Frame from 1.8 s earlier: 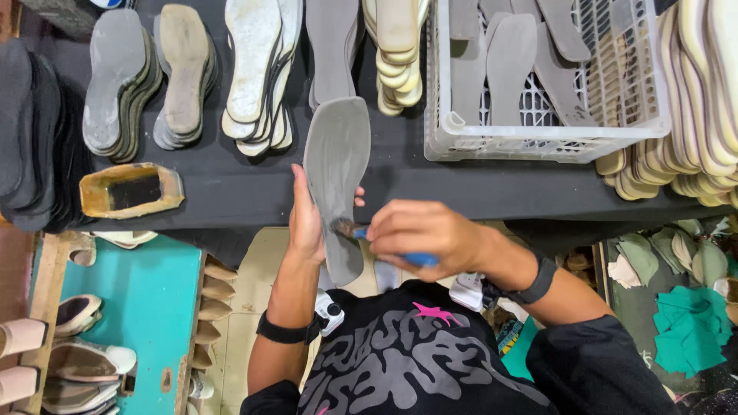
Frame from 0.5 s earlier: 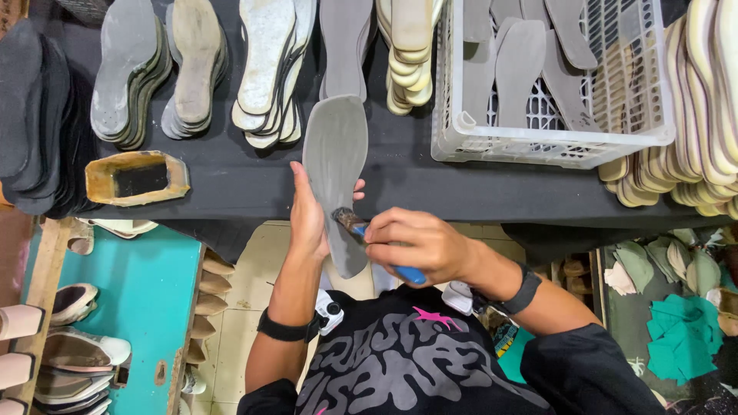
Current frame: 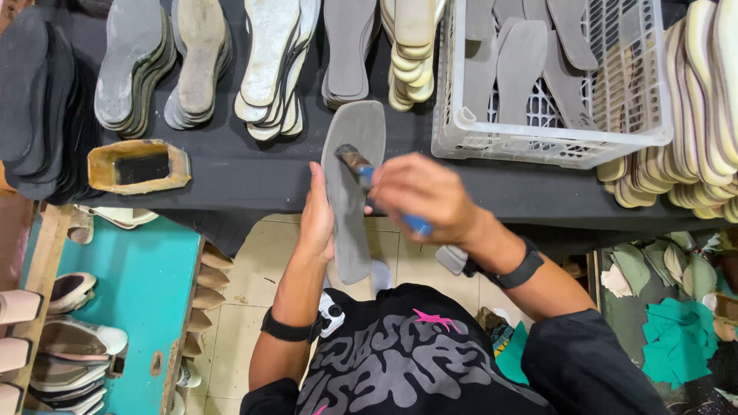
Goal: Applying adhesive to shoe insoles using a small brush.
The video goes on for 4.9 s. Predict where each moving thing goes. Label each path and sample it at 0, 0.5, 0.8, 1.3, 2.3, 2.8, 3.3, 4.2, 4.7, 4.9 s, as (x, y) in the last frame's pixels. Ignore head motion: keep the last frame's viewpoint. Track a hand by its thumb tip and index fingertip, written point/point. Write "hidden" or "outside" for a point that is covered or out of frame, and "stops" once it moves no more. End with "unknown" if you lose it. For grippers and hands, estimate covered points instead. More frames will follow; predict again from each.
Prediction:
gray insole: (351, 188) (350, 194) (345, 192) (362, 198) (337, 188) (282, 170) (241, 151) (157, 131) (181, 165) (183, 173)
blue-handled brush: (382, 189) (409, 187) (387, 259) (423, 185) (376, 187) (283, 190) (209, 188) (155, 232) (164, 145) (165, 116)
left hand: (310, 166)/(354, 166) (308, 171)/(356, 166) (302, 172)/(352, 168) (320, 175)/(368, 175) (297, 161)/(342, 163) (243, 144)/(293, 149) (195, 123)/(253, 130) (98, 112)/(176, 111) (124, 141)/(194, 139) (130, 148)/(199, 150)
right hand: (381, 205)/(378, 195) (402, 201)/(401, 194) (391, 262)/(381, 254) (420, 201)/(418, 190) (373, 196)/(370, 186) (287, 201)/(277, 192) (220, 198)/(204, 186) (162, 244)/(141, 231) (163, 151)/(160, 144) (164, 120)/(155, 112)

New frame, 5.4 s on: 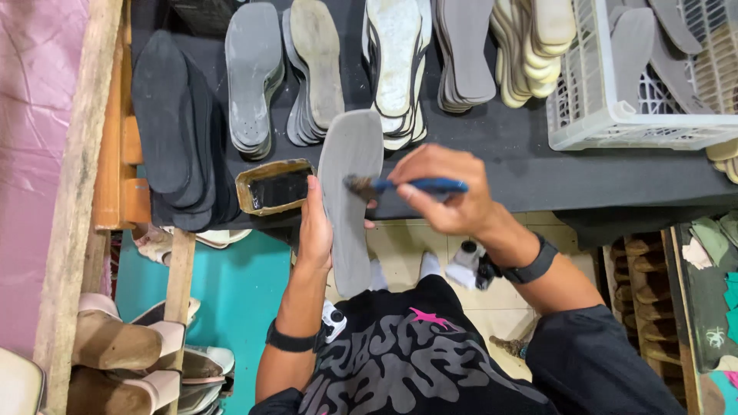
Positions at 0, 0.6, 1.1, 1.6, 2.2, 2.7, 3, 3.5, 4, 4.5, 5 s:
gray insole: (348, 199) (348, 203) (355, 211) (354, 208) (328, 201) (317, 210) (307, 216) (254, 233) (266, 229) (342, 211) (517, 207)
blue-handled brush: (406, 186) (384, 226) (385, 190) (397, 209) (372, 261) (359, 222) (358, 282) (318, 171) (295, 177) stops
left hand: (307, 177)/(352, 172) (307, 183)/(352, 180) (316, 195)/(359, 189) (304, 194)/(353, 183) (276, 197)/(327, 183) (267, 210)/(312, 194) (250, 220)/(299, 198) (190, 253)/(234, 217) (204, 240)/(250, 208) (290, 202)/(341, 189) (519, 159)/(545, 182)
right hand: (400, 193)/(400, 188) (386, 232)/(377, 226) (384, 196)/(377, 190) (392, 222)/(388, 215) (369, 272)/(365, 267) (362, 236)/(351, 229) (355, 293)/(344, 289) (310, 186)/(300, 178) (308, 228)/(279, 194) (397, 208)/(389, 191) (590, 186)/(591, 171)

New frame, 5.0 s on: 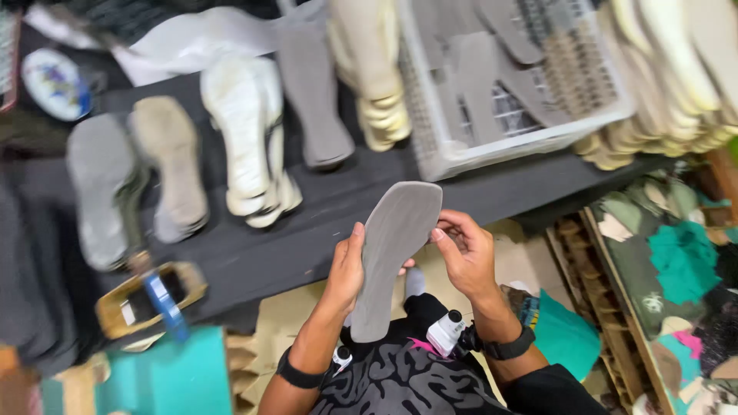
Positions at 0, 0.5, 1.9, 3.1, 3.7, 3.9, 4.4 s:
gray insole: (390, 254) (525, 198) outside (459, 25) stops
left hand: (357, 221)/(398, 232) (499, 165)/(529, 180) (403, 94)/(410, 82) (387, 109)/(397, 102) (377, 176)/(388, 167) (361, 214)/(371, 203) (320, 181)/(325, 172)
right hand: (436, 230)/(435, 214) (575, 175)/(568, 167) outside (478, 36)/(480, 43) outside (599, 13)/(585, 8) (364, 160)/(364, 159)

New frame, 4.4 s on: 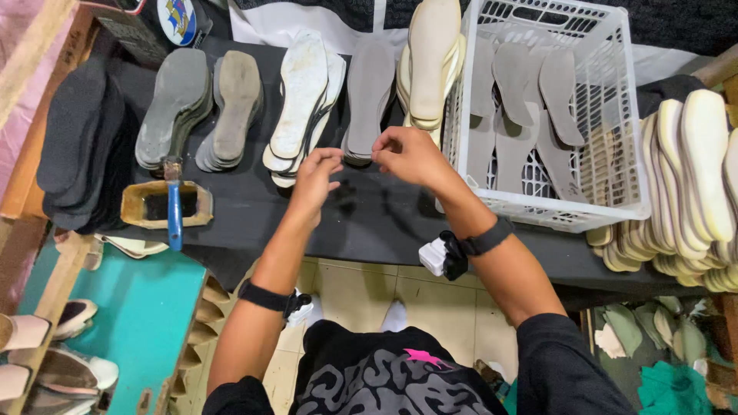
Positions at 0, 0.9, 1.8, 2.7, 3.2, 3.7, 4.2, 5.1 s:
blue-handled brush: (174, 204) (174, 204) hidden (188, 199) (179, 191) (171, 203) (194, 197) (236, 189)
gray insole: (369, 95) (359, 87) (145, 197) (108, 276) (101, 271) (105, 266) (99, 268) (131, 246)
left hand: (334, 158)/(342, 153) (327, 146)/(335, 138) (128, 207)/(158, 185) (49, 298)/(103, 263) (36, 290)/(92, 256) (43, 290)/(96, 257) (39, 290)/(92, 258) (68, 260)/(127, 233)
right hand: (377, 152)/(378, 152) (343, 138)/(379, 121) (219, 228)/(226, 215) (166, 238)/(135, 229) (116, 206)/(110, 197) (117, 218)/(107, 208) (141, 210)/(136, 200) (203, 188)/(211, 180)

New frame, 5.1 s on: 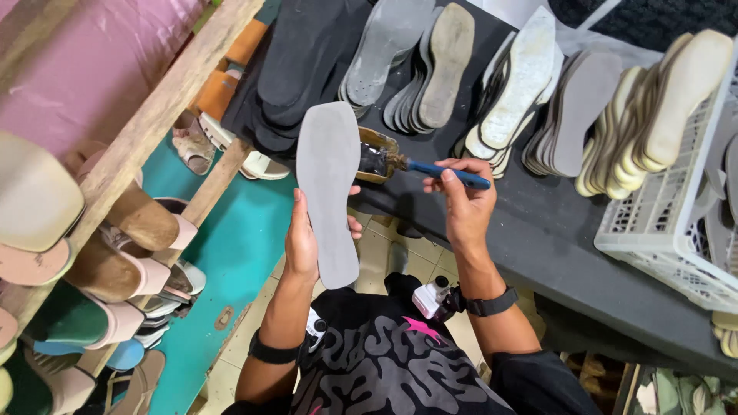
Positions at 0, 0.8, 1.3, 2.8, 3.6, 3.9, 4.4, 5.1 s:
blue-handled brush: (436, 172) (448, 170) (556, 197) outside outside outside outside (724, 377)
gray insole: (330, 191) (350, 186) (428, 190) (633, 306) (631, 298) (630, 302) (636, 314) (617, 296)
left hand: (294, 190)/(344, 181) (318, 179)/(363, 174) (398, 175)/(436, 195) (629, 295)/(628, 292) (631, 284)/(629, 281) (630, 282)/(632, 285) (640, 294)/(637, 295) (613, 277)/(609, 282)
right hand: (454, 172)/(460, 166) (465, 172)/(467, 164) (578, 210)/(583, 196) (721, 381)/outside (728, 366)/outside (736, 376)/outside outside (713, 380)/(731, 378)

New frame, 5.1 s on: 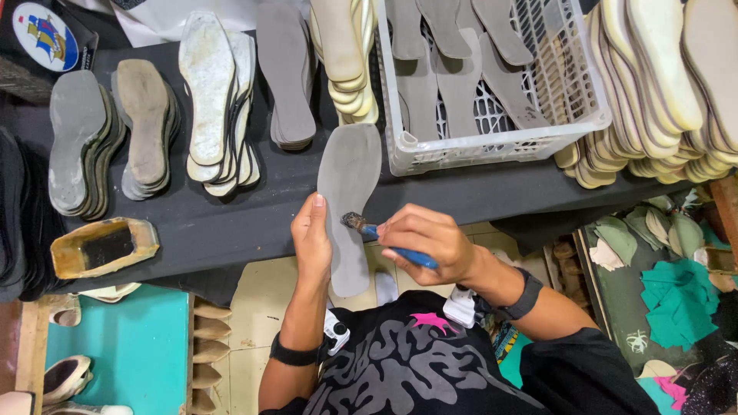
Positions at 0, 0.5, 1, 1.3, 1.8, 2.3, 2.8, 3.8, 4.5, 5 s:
blue-handled brush: (389, 240) (409, 190) (398, 209) (429, 153) (385, 184) (345, 215) (327, 205) (349, 256) (356, 296) (352, 279)
gray insole: (348, 207) (345, 207) (347, 203) (359, 209) (340, 210) (332, 221) (323, 228) (323, 249) (310, 230) (327, 217)
left hand: (317, 198)/(338, 199) (316, 198)/(338, 200) (318, 192)/(334, 169) (330, 200)/(344, 167) (300, 202)/(320, 169) (297, 210)/(319, 193) (278, 214)/(312, 187) (279, 234)/(323, 225) (266, 224)/(311, 207) (287, 210)/(332, 203)
right hand: (386, 248)/(388, 238) (403, 195)/(404, 187) (393, 214)/(395, 205) (424, 152)/(426, 143) (383, 184)/(383, 174) (341, 218)/(341, 207) (323, 216)/(324, 206) (345, 262)/(342, 254) (359, 309)/(352, 303) (349, 290)/(347, 282)

